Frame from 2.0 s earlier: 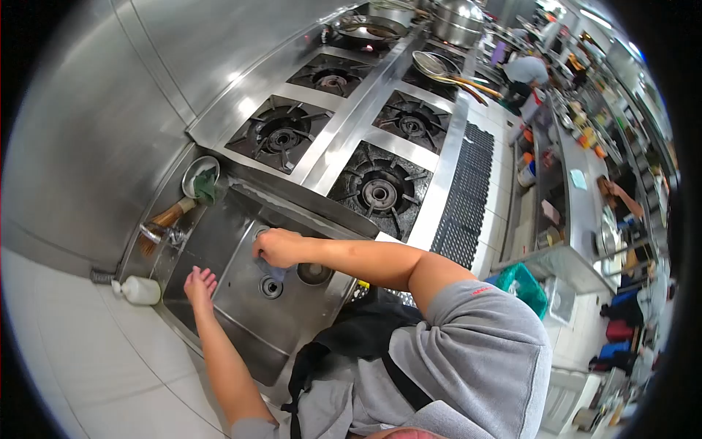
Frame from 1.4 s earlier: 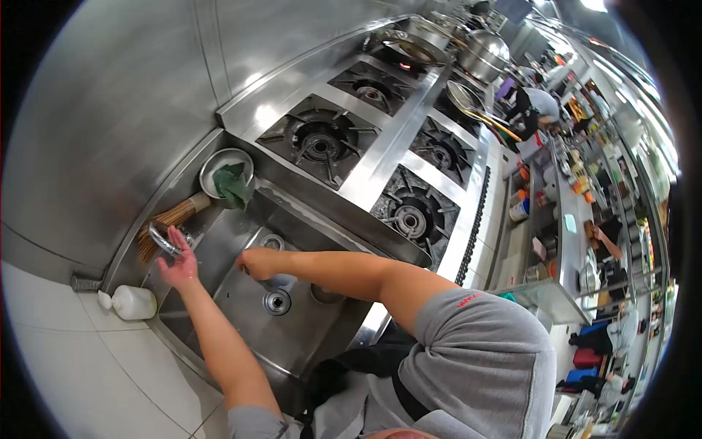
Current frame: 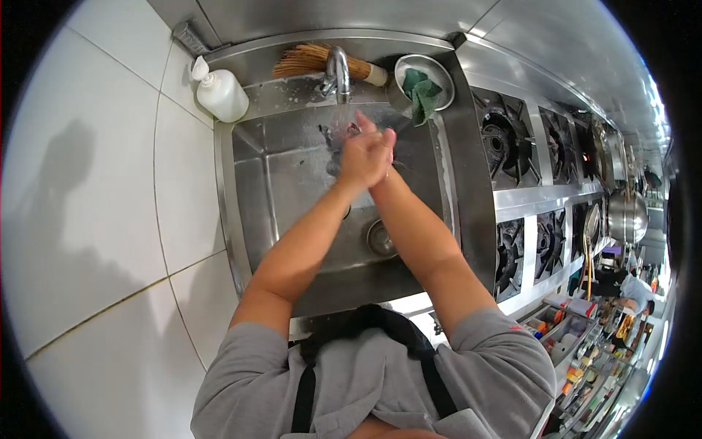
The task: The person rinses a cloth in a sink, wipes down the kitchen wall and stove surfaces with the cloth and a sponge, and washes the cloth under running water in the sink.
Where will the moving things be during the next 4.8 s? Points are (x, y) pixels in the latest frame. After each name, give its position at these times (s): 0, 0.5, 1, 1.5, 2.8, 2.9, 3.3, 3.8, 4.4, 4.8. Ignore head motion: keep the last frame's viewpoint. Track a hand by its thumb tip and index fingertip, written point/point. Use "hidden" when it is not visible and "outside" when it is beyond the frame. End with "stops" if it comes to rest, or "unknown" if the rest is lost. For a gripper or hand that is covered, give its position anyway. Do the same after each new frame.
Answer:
gray cloth: (338, 148) (332, 171) (309, 158) (327, 167) (342, 171) (343, 163) (314, 151) (325, 176) (309, 162) (320, 163)
left hand: (380, 140)/(380, 131) (302, 101)/(314, 125) (363, 143)/(360, 149) (303, 110)/(302, 133) (350, 154)/(342, 149) (345, 167)/(337, 145) (358, 135)/(357, 139) (309, 112)/(309, 134) (361, 146)/(362, 147) (350, 143)/(345, 153)
right hand: (374, 117)/(354, 119) (317, 145)/(318, 152) (358, 128)/(343, 129) (323, 133)/(314, 146) (341, 170)/(343, 160) (355, 151)/(356, 145) (337, 117)/(321, 121) (317, 140)/(307, 157) (355, 132)/(341, 138) (345, 143)/(333, 145)

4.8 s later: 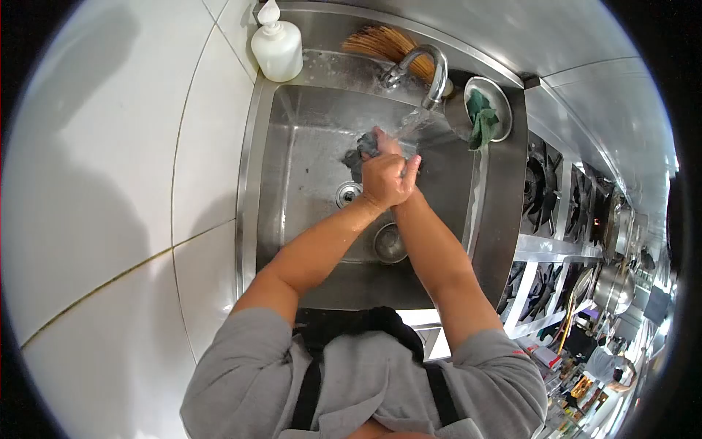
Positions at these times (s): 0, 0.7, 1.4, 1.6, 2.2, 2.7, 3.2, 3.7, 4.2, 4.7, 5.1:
gray cloth: (362, 155) (392, 146) (382, 167) (365, 161) (361, 166) (375, 162) (367, 180) (392, 168) (388, 191) (389, 221) (443, 286)
left hand: (407, 147)/(398, 155) (368, 152)/(366, 143) (381, 133)/(372, 142) (360, 121)/(360, 120) (433, 173)/(420, 172) (369, 134)/(360, 142) (415, 152)/(413, 141) (407, 136)/(394, 136) (313, 170)/(332, 165) (387, 204)/(382, 185) (466, 269)/(478, 262)
right hand: (389, 141)/(375, 138) (433, 123)/(417, 118) (383, 125)/(371, 131) (378, 137)/(380, 131) (405, 129)/(389, 130) (382, 132)/(373, 143) (393, 92)/(393, 98) (409, 153)/(409, 134) (429, 181)/(428, 172) (423, 240)/(416, 222) (461, 292)/(424, 270)

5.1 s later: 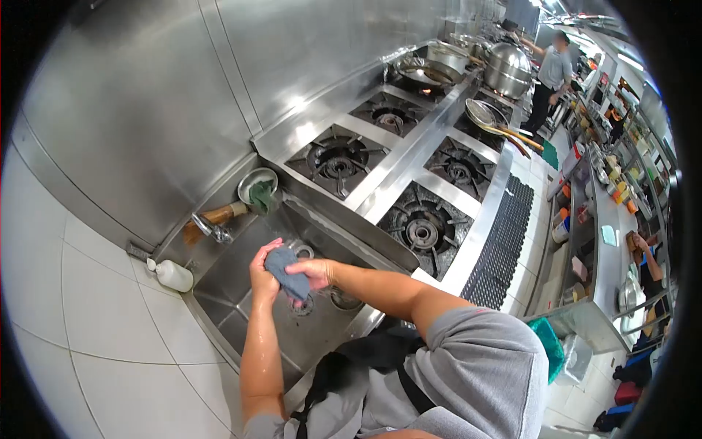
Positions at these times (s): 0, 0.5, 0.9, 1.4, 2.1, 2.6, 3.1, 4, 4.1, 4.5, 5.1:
gray cloth: (286, 272) (312, 292) (295, 299) (313, 295) (285, 305) (281, 310) (285, 286) (273, 269) (279, 269) (275, 274) (276, 265)
left hand: (283, 253)/(279, 244) (298, 296)/(299, 270) (299, 300)/(298, 296) (294, 292)/(289, 285) (272, 315)/(267, 293) (276, 315)/(272, 314) (290, 300)/(268, 284) (275, 276)/(269, 275) (286, 277)/(285, 273) (280, 289)/(267, 272) (272, 267)/(265, 262)
right hand: (288, 262)/(273, 279) (300, 295)/(300, 298) (303, 286)/(299, 279) (300, 303)/(301, 302) (276, 306)/(280, 306) (283, 314)/(282, 308) (292, 289)/(293, 289) (282, 267)/(276, 260) (284, 273)/(274, 263) (284, 285)/(286, 283) (282, 271)/(282, 264)

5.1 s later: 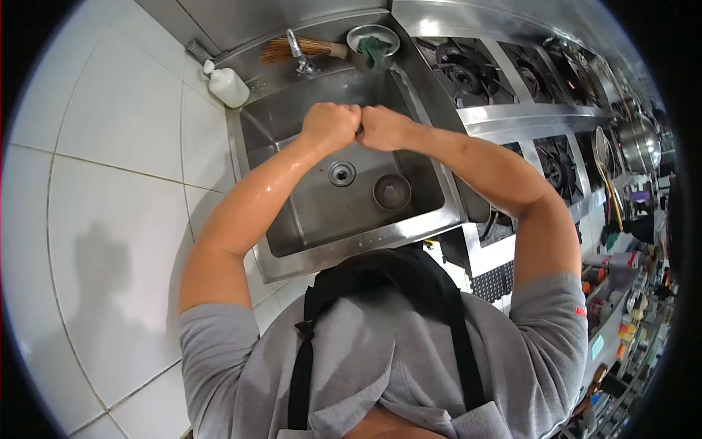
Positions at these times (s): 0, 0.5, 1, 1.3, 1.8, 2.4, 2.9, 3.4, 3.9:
gray cloth: (360, 125) (350, 107) (341, 165) (338, 190) (362, 165) (378, 115) (362, 90) (306, 232) (375, 202)
left hand: (353, 125)/(350, 115) (362, 112)/(353, 110) (292, 38)/(284, 39) (332, 181)/(333, 170) (359, 138)/(356, 129) (373, 118)/(369, 115) (379, 93)/(361, 107) (304, 206)/(301, 201) (378, 214)/(378, 199)
right hand: (364, 135)/(367, 128) (359, 103)/(356, 91) (322, 38)/(326, 22) (345, 203)/(344, 197) (377, 128)/(338, 156) (385, 118)/(388, 102) (344, 77)/(343, 69) (374, 205)/(372, 176) (382, 210)/(391, 199)

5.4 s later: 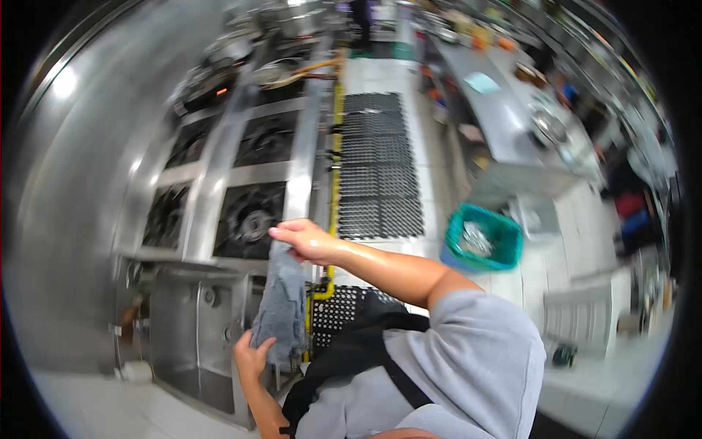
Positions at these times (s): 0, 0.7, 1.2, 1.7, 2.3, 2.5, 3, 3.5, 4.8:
gray cloth: (281, 302) (290, 307) (262, 333) (242, 365) (112, 324) (25, 260) (97, 312) hidden (32, 181)
left hand: (267, 336)/(259, 331) (242, 318)/(250, 312) (223, 357)/(222, 356) (228, 387)/(243, 392) (134, 358)/(133, 357) (172, 384)/(170, 386) (178, 382)/(173, 385) stops
right hand: (271, 227)/(283, 241) (320, 271)/(319, 269) (307, 282)/(295, 276) (219, 333)/(224, 330) (99, 301)/(97, 318) (23, 267)/(21, 255) (106, 313)/(98, 322) unknown

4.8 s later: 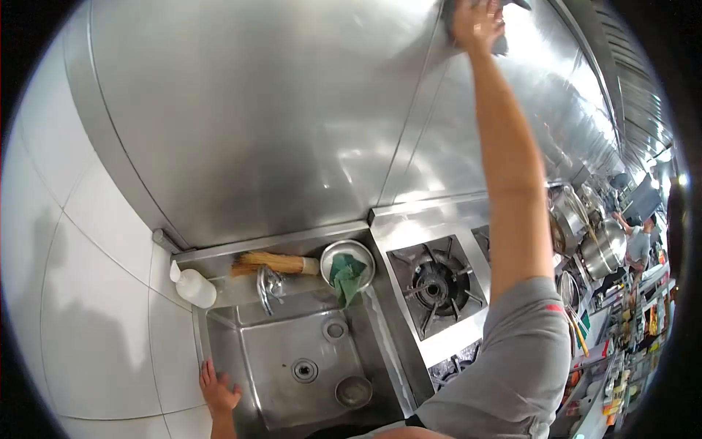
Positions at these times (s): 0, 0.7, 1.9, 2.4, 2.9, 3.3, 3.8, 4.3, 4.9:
gray cloth: (483, 19) (435, 21) hidden (158, 211) (249, 213) (317, 216) (279, 222) (528, 372) outside
right hand: outside (343, 29)/outside unknown

